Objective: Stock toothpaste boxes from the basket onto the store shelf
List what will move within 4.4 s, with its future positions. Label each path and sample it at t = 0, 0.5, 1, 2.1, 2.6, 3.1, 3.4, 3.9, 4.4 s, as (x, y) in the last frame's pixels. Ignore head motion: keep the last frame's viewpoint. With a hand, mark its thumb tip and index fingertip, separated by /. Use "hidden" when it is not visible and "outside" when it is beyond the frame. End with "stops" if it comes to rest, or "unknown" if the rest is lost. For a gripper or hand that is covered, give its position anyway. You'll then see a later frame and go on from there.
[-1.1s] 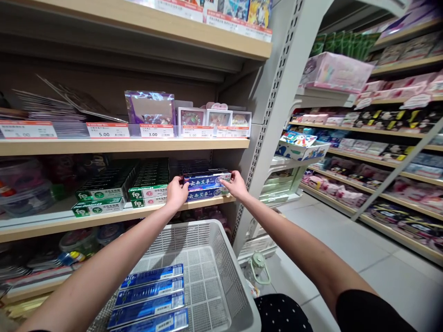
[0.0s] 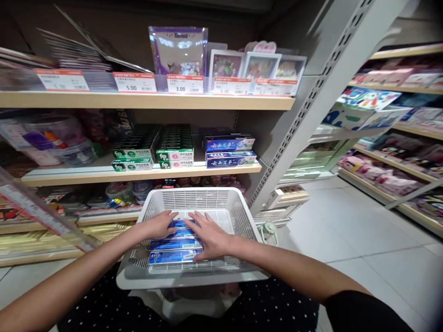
blue toothpaste box: (179, 224) (186, 222) (194, 214) (193, 211) (193, 208) (199, 205) (216, 183) (231, 150) (228, 150)
blue toothpaste box: (180, 234) (182, 232) (195, 224) stops
blue toothpaste box: (176, 244) (177, 242) (191, 234) stops
blue toothpaste box: (174, 256) (177, 254) (195, 245) stops
left hand: (176, 230)/(180, 215) (181, 228)/(182, 216) (191, 223)/(190, 209) (183, 209)/(179, 209) (180, 205)/(178, 204) (186, 205)/(179, 203) (202, 181)/(192, 178) (214, 152)/(208, 146) (212, 148)/(208, 144)
right hand: (195, 263)/(184, 220) (195, 264)/(185, 223) (202, 240)/(198, 212) (210, 208)/(214, 208) (211, 204)/(216, 205) (217, 201)/(222, 201) (237, 178)/(244, 173) (248, 153)/(258, 140) (245, 149)/(252, 138)

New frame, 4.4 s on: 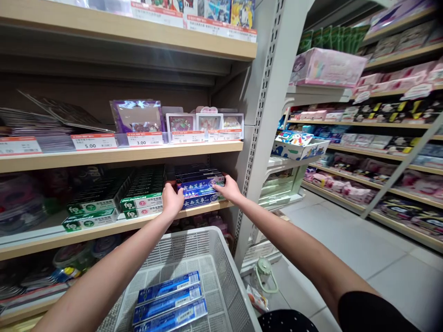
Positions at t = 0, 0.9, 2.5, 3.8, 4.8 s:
blue toothpaste box: (169, 287) (169, 287) (171, 273) (166, 254) (201, 187)
left hand: (181, 189)/(177, 185) (180, 196)/(175, 183) (149, 284)/(147, 266) (144, 263)/(139, 258) (184, 191)/(176, 183)
right hand: (213, 185)/(219, 174) (212, 187)/(224, 170) (190, 275)/(188, 258) (185, 256)/(187, 247) (215, 187)/(223, 175)

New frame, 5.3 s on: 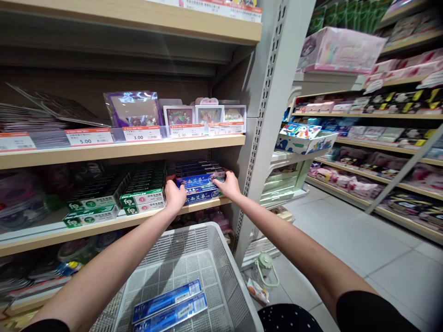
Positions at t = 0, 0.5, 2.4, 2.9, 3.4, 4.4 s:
blue toothpaste box: (168, 300) (168, 300) (168, 285) (167, 275) (169, 258) (203, 184)
left hand: (183, 184)/(175, 177) (182, 193)/(176, 178) (142, 297)/(145, 284) (145, 280)/(141, 279) unknown
right hand: (214, 179)/(220, 171) (214, 184)/(225, 169) (186, 282)/(191, 266) (186, 265)/(190, 261) (187, 255)/(192, 247) (218, 184)/(227, 171)

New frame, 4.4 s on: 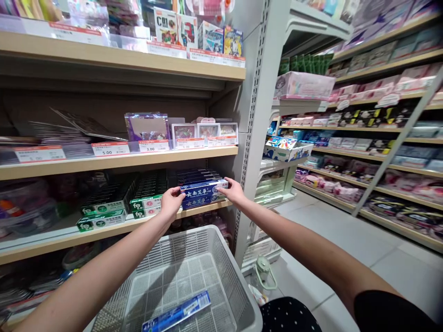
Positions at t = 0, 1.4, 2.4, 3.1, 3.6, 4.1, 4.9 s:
blue toothpaste box: (176, 314) (176, 314) (175, 314) (174, 296) (174, 293) (172, 293) (176, 291)
left hand: (186, 193)/(182, 187) (186, 190)/(182, 183) outside/(157, 322) (152, 319)/(148, 306) (152, 306)/(147, 306) (148, 306)/(144, 304) (154, 297)/(145, 296)
right hand: (217, 188)/(224, 177) (217, 182)/(225, 171) (199, 323)/(195, 304) (191, 294)/(198, 284) (193, 286)/(198, 282) unknown

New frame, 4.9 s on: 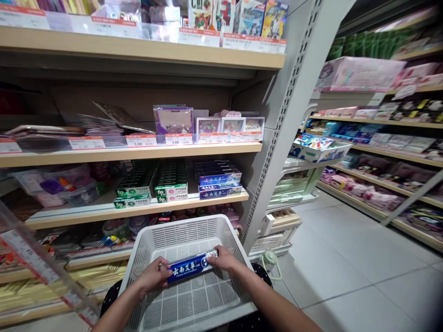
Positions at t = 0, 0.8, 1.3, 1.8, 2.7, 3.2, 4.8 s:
blue toothpaste box: (192, 267) (222, 182) (220, 181) (222, 180) hidden hidden hidden
white plastic basket: (188, 273) (188, 273) (188, 273) (190, 279) (188, 233) (188, 233) hidden
row of blue toothpaste boxes: hidden hidden hidden (218, 172) (223, 176) (228, 184) (173, 275)
left hand: (175, 269)/(167, 266) (206, 186)/(201, 181) (205, 183)/(202, 178) (131, 275)/(122, 258) (220, 189)/(220, 170) (225, 207)/(221, 180) unknown
right hand: (208, 259)/(211, 251) (236, 183)/(244, 175) (233, 180)/(242, 172) unknown

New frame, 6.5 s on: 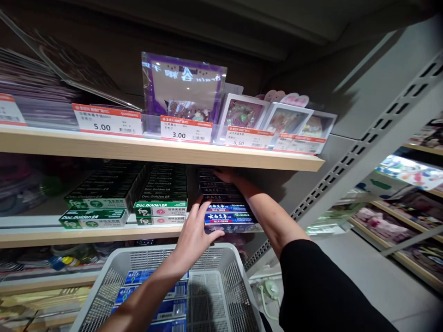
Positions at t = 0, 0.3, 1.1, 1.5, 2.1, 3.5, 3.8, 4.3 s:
row of dark blue toothpaste boxes: (224, 200) (227, 198) (223, 198) (226, 200) (233, 262) outside outside outside
left hand: (222, 229)/(212, 200) (224, 225)/(213, 198) (224, 224)/(212, 197) (227, 234)/(213, 203) outside/(206, 304) (130, 287)/(141, 270) (143, 314)/(151, 277) outside
right hand: (212, 170)/(211, 168) (212, 167)/(213, 158) unknown

